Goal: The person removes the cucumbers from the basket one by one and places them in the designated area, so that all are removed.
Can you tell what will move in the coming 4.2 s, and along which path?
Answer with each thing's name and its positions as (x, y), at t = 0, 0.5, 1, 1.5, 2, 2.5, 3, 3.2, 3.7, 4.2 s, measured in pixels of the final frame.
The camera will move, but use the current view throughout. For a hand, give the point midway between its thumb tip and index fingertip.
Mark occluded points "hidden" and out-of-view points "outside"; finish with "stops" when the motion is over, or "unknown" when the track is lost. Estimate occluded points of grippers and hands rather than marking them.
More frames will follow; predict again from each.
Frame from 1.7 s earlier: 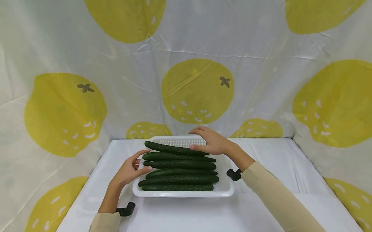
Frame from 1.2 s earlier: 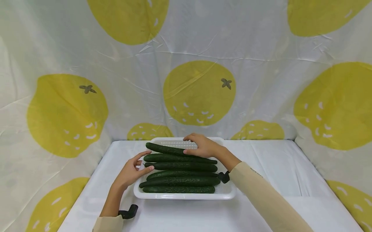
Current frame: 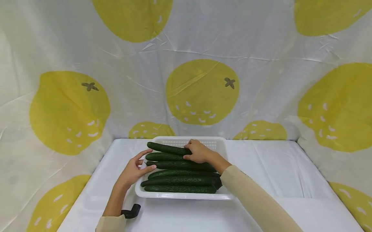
dark green cucumber: (181, 151) (180, 151) (180, 150) (185, 146) (191, 141) (206, 140) (225, 138) (233, 138) (251, 140) (264, 143)
right hand: (179, 153) (179, 152) (180, 152) (184, 146) (191, 142) (207, 141) (226, 140) (234, 140) (251, 140) (264, 143)

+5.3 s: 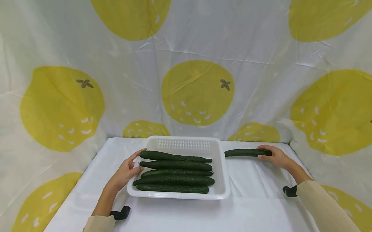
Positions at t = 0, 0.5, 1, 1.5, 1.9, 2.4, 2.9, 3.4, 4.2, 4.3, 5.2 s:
right hand: (254, 153) (254, 153) (253, 152) (251, 150) (247, 146) (231, 142) (211, 139) (189, 136) (178, 146) (177, 147) (174, 158)

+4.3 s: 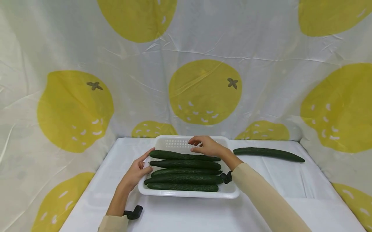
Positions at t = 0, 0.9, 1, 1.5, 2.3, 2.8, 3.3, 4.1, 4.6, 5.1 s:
dark green cucumber: (184, 157) (184, 157) (184, 156) (183, 154) (183, 149) (194, 143) (210, 144) (238, 148) (258, 151) (270, 153)
right hand: (186, 147) (183, 157) (183, 157) (184, 154) (186, 149) (198, 144) (214, 144) (242, 148) (263, 152) (274, 153)

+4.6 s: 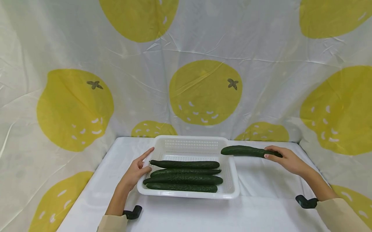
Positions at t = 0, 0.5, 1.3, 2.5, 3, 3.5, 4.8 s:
dark green cucumber: (258, 152) (269, 154) (270, 160) stops
right hand: (262, 153) (274, 154) (270, 161) (266, 154) (247, 148) (223, 147) (184, 150)

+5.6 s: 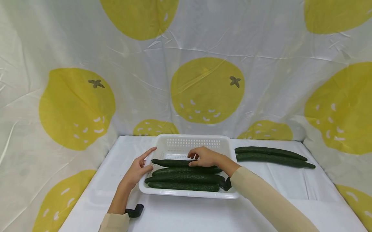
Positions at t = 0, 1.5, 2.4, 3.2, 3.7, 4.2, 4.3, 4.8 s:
dark green cucumber: (186, 164) (186, 144) (215, 145) (254, 150) (272, 157) (272, 163) stops
right hand: (184, 162) (190, 145) (219, 146) (256, 150) (275, 158) (273, 164) (272, 165) (269, 167)

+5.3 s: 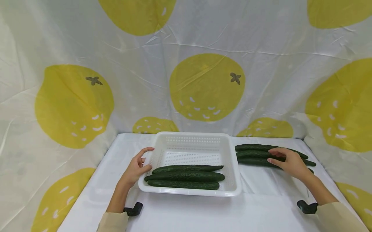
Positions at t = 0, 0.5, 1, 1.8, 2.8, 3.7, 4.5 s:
right hand: (266, 156) (246, 144) (224, 139) (190, 141) (182, 159) (182, 170) (182, 162)

